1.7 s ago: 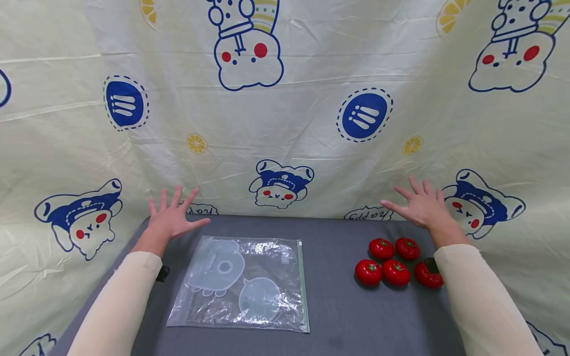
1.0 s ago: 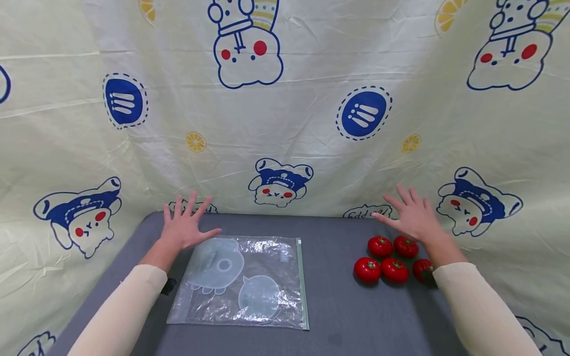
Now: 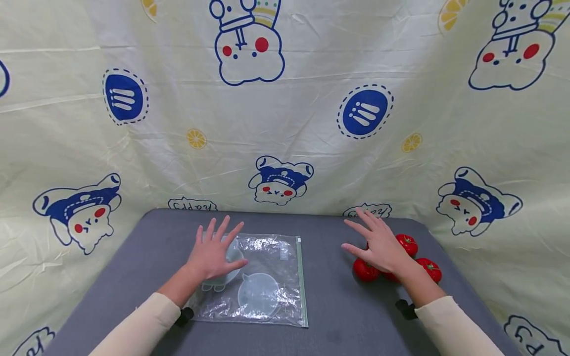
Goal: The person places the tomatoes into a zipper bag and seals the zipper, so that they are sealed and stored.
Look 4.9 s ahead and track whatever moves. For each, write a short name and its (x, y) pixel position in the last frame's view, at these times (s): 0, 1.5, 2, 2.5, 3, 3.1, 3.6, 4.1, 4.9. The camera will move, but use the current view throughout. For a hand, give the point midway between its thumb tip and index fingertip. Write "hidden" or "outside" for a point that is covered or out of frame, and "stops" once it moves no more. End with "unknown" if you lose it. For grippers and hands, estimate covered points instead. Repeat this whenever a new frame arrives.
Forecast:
left hand: (255, 241) (287, 270) (286, 277) (283, 277) (282, 277) (282, 277) (281, 279) (289, 278) (288, 278)
right hand: (355, 233) (312, 260) (310, 262) (311, 264) (308, 271) stops

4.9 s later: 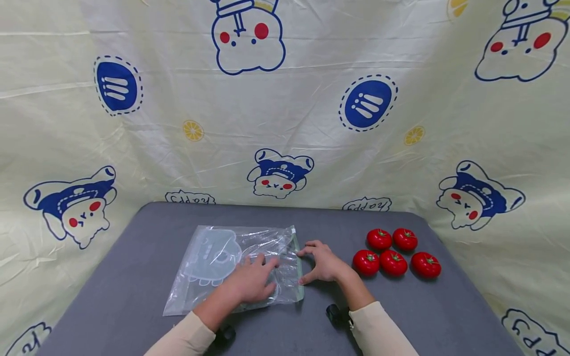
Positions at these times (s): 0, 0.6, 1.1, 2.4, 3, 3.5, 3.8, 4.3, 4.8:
left hand: (287, 272) (293, 264) (299, 275) stops
right hand: (307, 267) (308, 267) (307, 266) (307, 267) (307, 267) (307, 268) (307, 269) (311, 269) (325, 270)

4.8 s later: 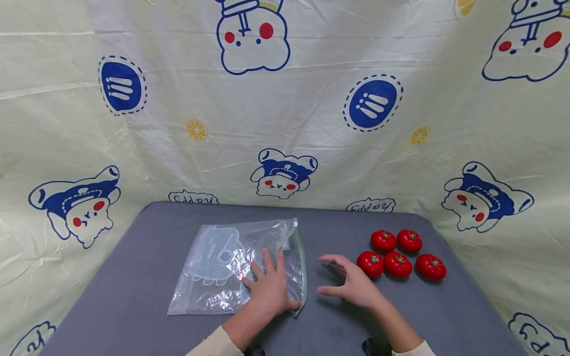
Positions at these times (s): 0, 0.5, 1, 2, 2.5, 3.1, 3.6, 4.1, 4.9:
right hand: (329, 271) (354, 265) (385, 258) (431, 253) (441, 256) (440, 261) unknown

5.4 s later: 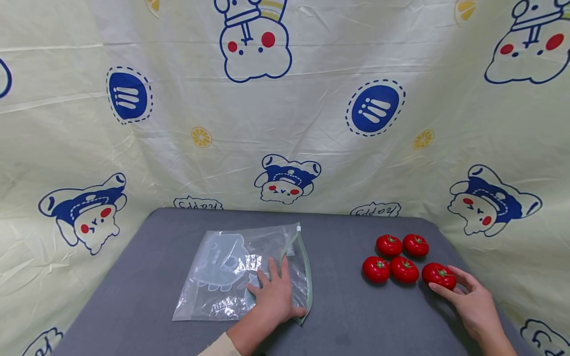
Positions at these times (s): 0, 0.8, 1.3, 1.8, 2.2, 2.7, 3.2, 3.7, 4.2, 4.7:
red tomato: (439, 277) (433, 280) (426, 284) (410, 286) (392, 288) (368, 285) (348, 279) (335, 274) (326, 270) (318, 268)
right hand: (447, 269) (441, 272) (432, 274) (417, 277) (399, 279) (378, 277) (359, 273) (346, 268) (338, 266) (330, 263)

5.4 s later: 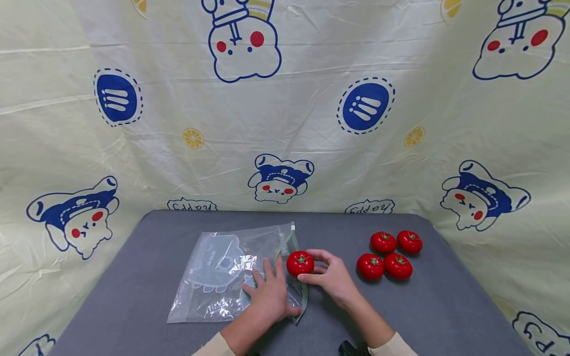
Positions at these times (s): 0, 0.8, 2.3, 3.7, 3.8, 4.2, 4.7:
red tomato: (300, 264) (295, 258) (286, 253) (279, 247) stops
right hand: (311, 260) (307, 255) (301, 254) (298, 250) (298, 251) (302, 254) (309, 254)

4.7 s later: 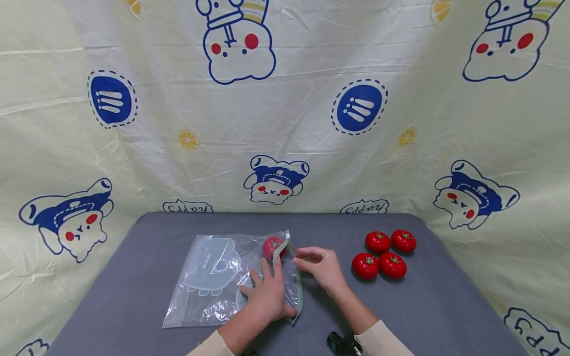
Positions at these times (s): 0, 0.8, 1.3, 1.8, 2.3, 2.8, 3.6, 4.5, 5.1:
right hand: (305, 254) (323, 261) (346, 262) (371, 260) (393, 258) (399, 251) (399, 254) (399, 258) (398, 259)

